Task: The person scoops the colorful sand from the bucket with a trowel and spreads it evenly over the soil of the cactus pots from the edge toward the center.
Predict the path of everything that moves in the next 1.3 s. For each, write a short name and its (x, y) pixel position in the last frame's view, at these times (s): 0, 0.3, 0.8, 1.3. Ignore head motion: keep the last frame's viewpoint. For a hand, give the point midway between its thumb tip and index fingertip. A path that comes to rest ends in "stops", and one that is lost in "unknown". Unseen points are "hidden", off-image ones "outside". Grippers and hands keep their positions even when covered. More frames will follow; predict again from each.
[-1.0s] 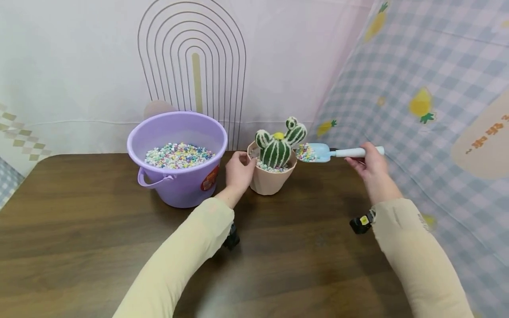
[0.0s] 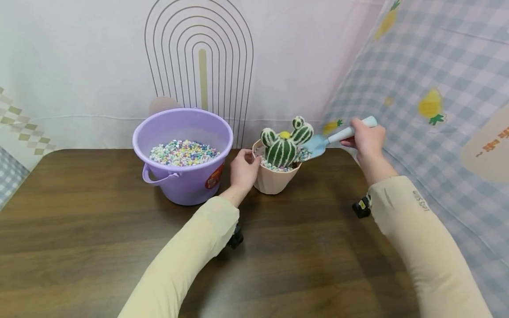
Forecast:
light blue trowel: (331, 140) (331, 137) (333, 134) (353, 134)
right hand: (356, 126) (355, 120) (354, 117) (384, 109)

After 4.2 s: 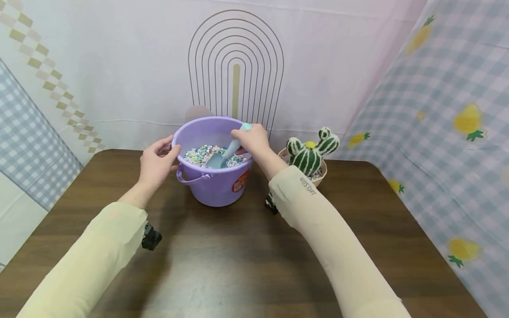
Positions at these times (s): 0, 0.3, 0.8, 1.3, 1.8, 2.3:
light blue trowel: (231, 150) (224, 147) (219, 141) (226, 131) (233, 129) (251, 123)
left hand: (179, 140) (180, 141) (179, 140) (179, 141) (179, 141) (183, 130)
right hand: (238, 136) (238, 132) (240, 125) (250, 120) (258, 118) (279, 112)

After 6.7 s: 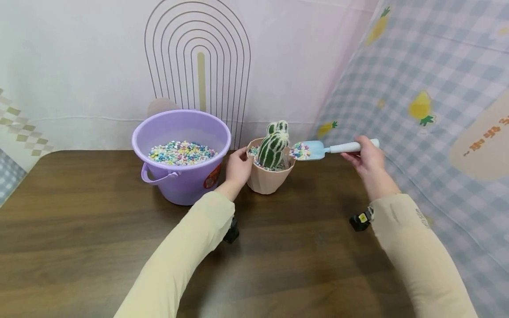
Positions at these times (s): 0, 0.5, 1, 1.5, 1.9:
light blue trowel: (330, 149) (325, 146) (325, 140) (324, 138) (350, 129)
right hand: (357, 140) (351, 134) (349, 126) (343, 122) (379, 113)

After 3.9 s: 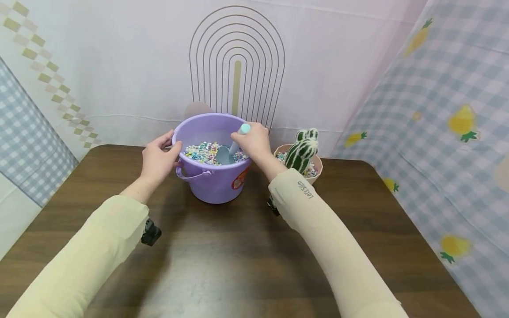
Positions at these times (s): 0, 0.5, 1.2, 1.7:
light blue trowel: (233, 148) (225, 144) (219, 134) (231, 127)
right hand: (239, 137) (239, 129) (244, 121) (256, 118)

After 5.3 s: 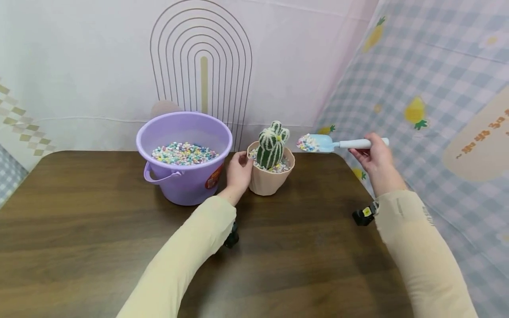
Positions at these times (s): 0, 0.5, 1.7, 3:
light blue trowel: (339, 145) (332, 150) (328, 144) (345, 112)
right hand: (365, 137) (356, 141) (352, 131) (376, 94)

